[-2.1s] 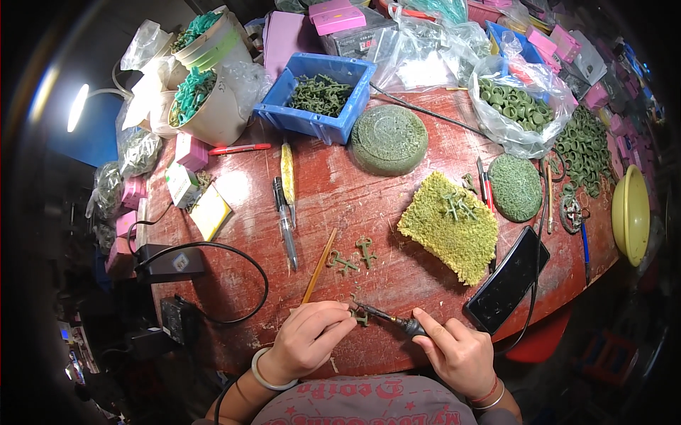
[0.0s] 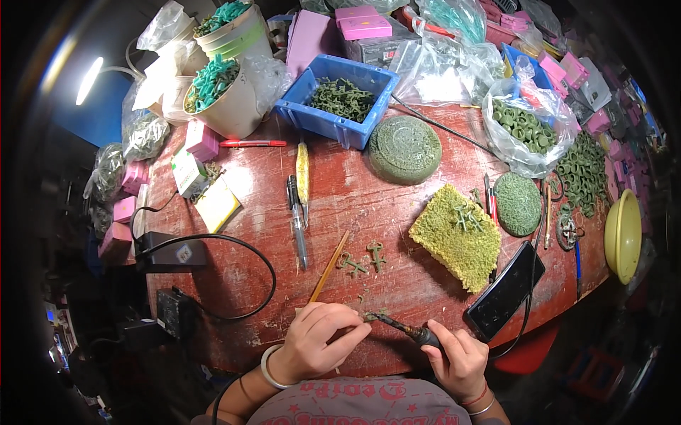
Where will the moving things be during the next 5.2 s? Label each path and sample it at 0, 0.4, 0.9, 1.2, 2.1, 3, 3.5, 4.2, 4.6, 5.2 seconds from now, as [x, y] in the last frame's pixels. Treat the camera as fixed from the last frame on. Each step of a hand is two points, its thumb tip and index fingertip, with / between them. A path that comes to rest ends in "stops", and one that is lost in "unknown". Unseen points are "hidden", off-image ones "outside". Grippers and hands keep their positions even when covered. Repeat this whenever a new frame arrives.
black soldering iron: [411, 331] [412, 331] [412, 331] [415, 331] [412, 331] [433, 328] [421, 334] [403, 333] [402, 333] [408, 334]
small green wax cross: [368, 318] [368, 318] [368, 318] [370, 317] [369, 316] [359, 306] stops
right hand: [420, 347]/[433, 322] [421, 346]/[434, 322] [420, 347]/[433, 321] [423, 346]/[437, 321] [421, 346]/[434, 321] [434, 343]/[450, 321] [426, 346]/[442, 324] [411, 348]/[426, 325] stops

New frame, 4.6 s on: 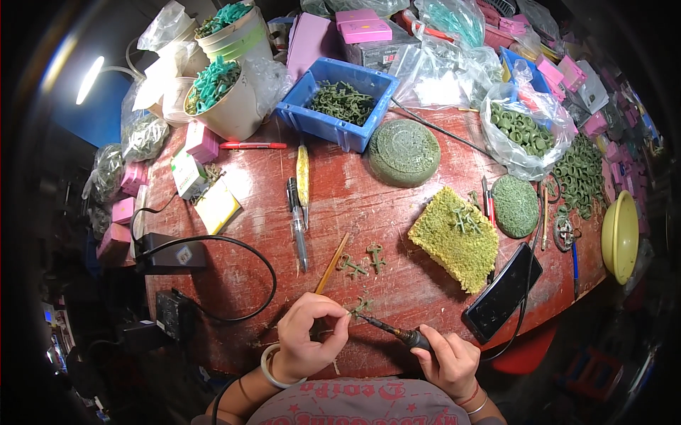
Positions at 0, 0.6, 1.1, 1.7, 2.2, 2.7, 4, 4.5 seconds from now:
black soldering iron: [401, 334] [407, 335] [426, 317] [426, 314] [424, 315] [422, 316] [421, 316] [457, 248]
small green wax cross: [361, 307] [361, 308] [351, 307] [383, 321] [380, 321] stops
left hand: [343, 317]/[339, 312] [343, 318]/[340, 313] [337, 314]/[332, 310] [363, 327]/[370, 323] [363, 334]/[369, 329] [357, 290]/[364, 275] [358, 307]/[360, 297] [354, 298]/[355, 294]
right hand: [410, 350]/[424, 326] [414, 348]/[429, 325] [429, 333]/[442, 316] [429, 331]/[442, 315] [428, 331]/[441, 316] [426, 333]/[439, 316] [425, 333]/[438, 317] [456, 279]/[478, 252]

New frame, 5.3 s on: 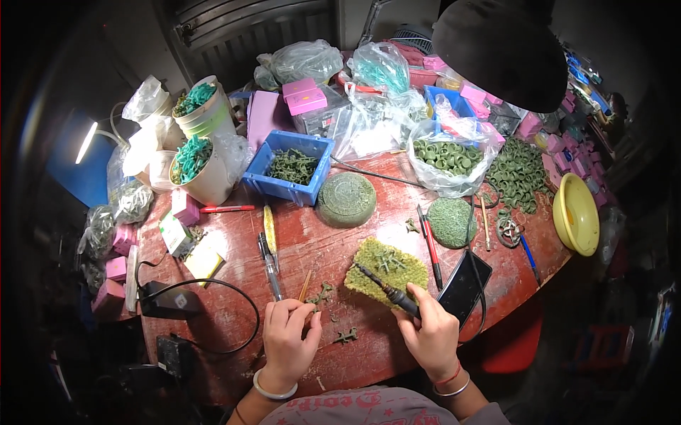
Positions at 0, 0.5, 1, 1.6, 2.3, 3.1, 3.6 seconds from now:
black soldering iron: [390, 292] [386, 328] [385, 327] [382, 328] [392, 324] [389, 326] [382, 324]
small green wax cross: [315, 301] [315, 307] [313, 305] [308, 305] [337, 327] [346, 338] [338, 332]
left hand: [315, 316]/[312, 310] [320, 317]/[307, 298] [302, 319]/[296, 315] [299, 322]/[297, 320] [320, 337]/[323, 331] [329, 349]/[336, 340] [317, 341]/[329, 332]
right hand: [400, 311]/[412, 287] [397, 346]/[400, 327] [395, 344]/[398, 327] [393, 345]/[397, 329] [401, 343]/[403, 330] [397, 344]/[402, 330] [391, 340]/[399, 322]

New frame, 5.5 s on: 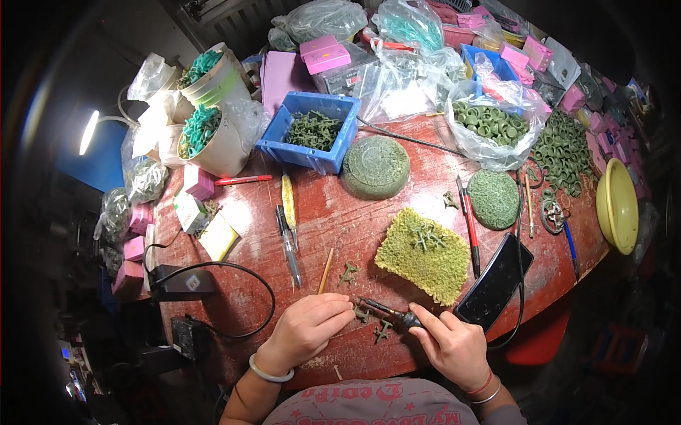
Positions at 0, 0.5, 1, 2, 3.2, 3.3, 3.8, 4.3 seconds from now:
black soldering iron: hidden [398, 315] [398, 315] [399, 316] [400, 317] [399, 317] [402, 314] [416, 317]

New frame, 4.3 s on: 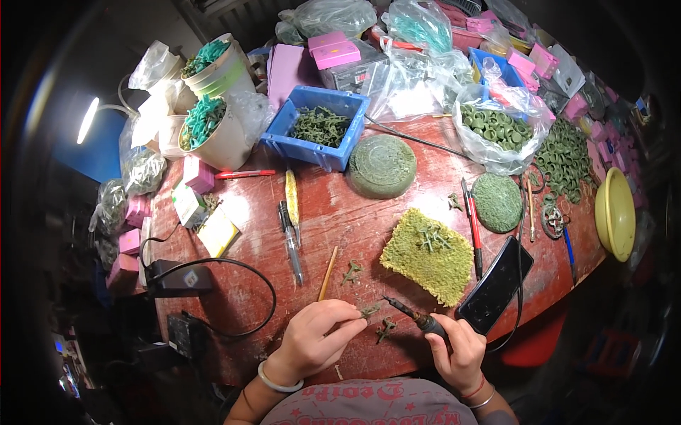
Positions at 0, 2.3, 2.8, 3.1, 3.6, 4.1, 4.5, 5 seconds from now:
black soldering iron: [418, 318] hidden [417, 324] [421, 322] [421, 323] [421, 323] [404, 335] [398, 335]
small green wax cross: [369, 310] [367, 310] [369, 309] [367, 312] [365, 317] [358, 316] stops
left hand: [348, 328]/[359, 322] [350, 328]/[355, 321] [348, 327]/[353, 324] [346, 323]/[348, 320] [349, 323]/[347, 319] [338, 317]/[330, 309] [338, 312]/[330, 306] [343, 317]/[337, 311]

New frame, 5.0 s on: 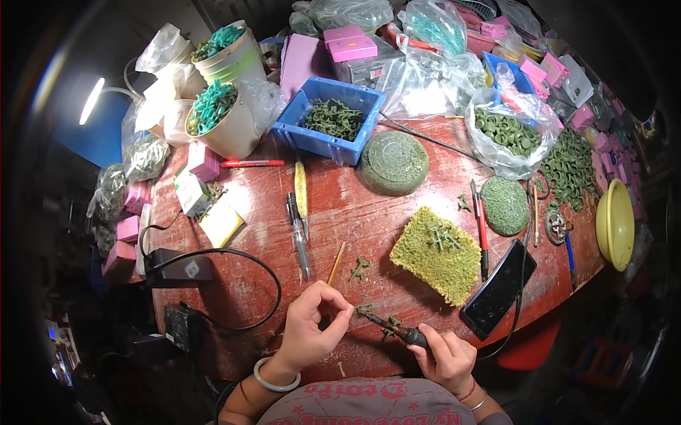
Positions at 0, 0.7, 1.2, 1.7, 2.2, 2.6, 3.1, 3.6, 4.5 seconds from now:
black soldering iron: [401, 333] [401, 332] [415, 331] [422, 326] [421, 324] [422, 325] [425, 322] stops
small green wax cross: [364, 308] [365, 308] [365, 308] [361, 302] [366, 294] stops
left hand: [347, 313]/[342, 307] [347, 313]/[343, 308] [347, 312]/[342, 308] [345, 306]/[341, 302] [348, 302]/[350, 300] [334, 291]/[335, 289] [326, 286]/[322, 285] [341, 300]/[335, 300] [379, 339]/[372, 333]
right hand: [408, 347]/[423, 325] [408, 346]/[422, 325] [417, 345]/[432, 325] [423, 340]/[436, 322] [422, 339]/[435, 322] stops

